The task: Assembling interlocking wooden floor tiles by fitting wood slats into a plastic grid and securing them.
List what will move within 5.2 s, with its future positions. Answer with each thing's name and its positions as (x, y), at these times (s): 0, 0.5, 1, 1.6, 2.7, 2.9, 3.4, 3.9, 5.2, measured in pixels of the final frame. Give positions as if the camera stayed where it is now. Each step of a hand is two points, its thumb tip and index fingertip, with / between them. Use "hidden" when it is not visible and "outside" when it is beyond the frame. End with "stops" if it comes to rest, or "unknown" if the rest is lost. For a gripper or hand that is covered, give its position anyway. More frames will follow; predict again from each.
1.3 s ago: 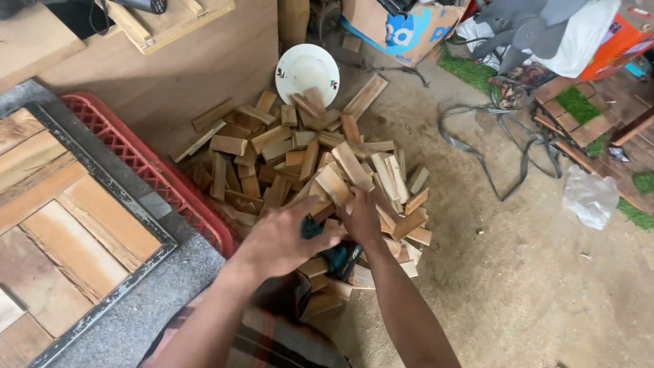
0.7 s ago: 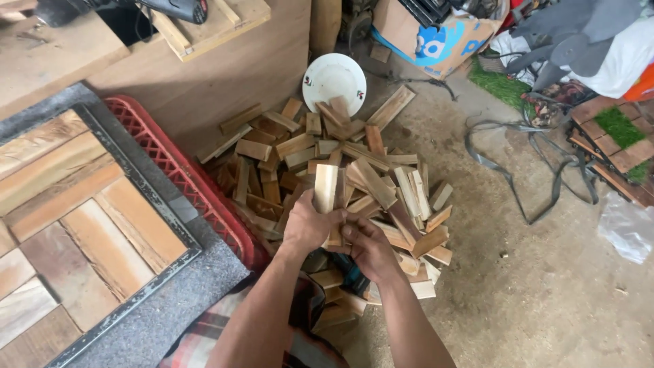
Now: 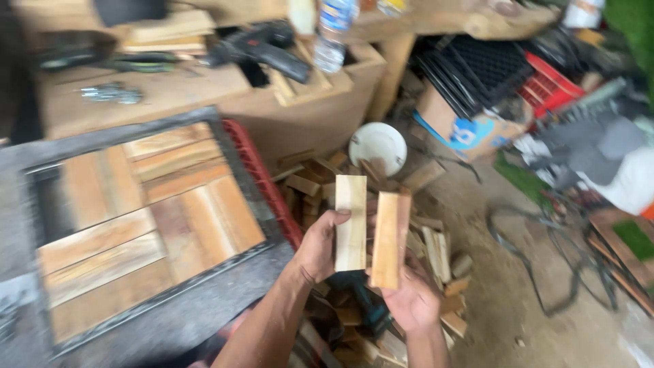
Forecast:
pale wood slat: (350, 222) (120, 226) (112, 238) (32, 180) (44, 202) (42, 205) (24, 196) (36, 195) (47, 202)
orange-brown wood slat: (389, 240) (192, 231) (161, 242) (161, 242) (161, 242) (161, 242) (161, 242) (161, 242) (161, 248)
left hand: (345, 215)/(372, 212) (101, 226)/(128, 203) (9, 246)/(73, 228) outside (29, 247)/(26, 219) (31, 246)/(34, 218) (32, 245)/(36, 212) (34, 243)/(31, 210) (57, 257)/(31, 230)
right hand: (402, 269)/(391, 248) (211, 264)/(213, 227) (126, 245)/(97, 226) (29, 208)/(65, 207) (30, 228)/(56, 192) (52, 251)/(35, 215) (39, 216)/(40, 200) (53, 226)/(47, 213) (173, 230)/(196, 194)

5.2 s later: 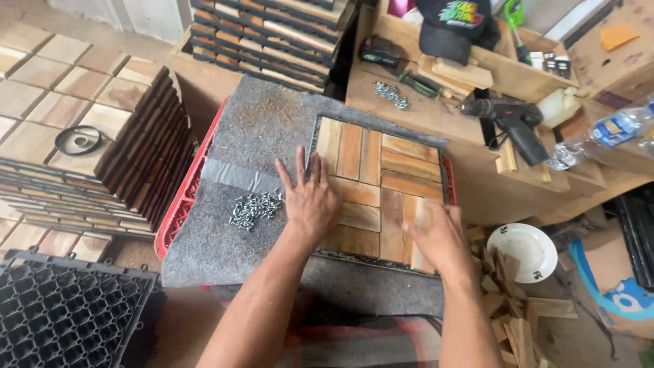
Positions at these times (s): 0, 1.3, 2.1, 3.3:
left hand: (335, 190)/(323, 160) (377, 289)/(353, 209) (374, 275)/(342, 201) (408, 209)/(374, 161)
right hand: (401, 220)/(423, 202) (374, 230)/(390, 223) (420, 137)/(430, 121) (438, 168)/(456, 155)

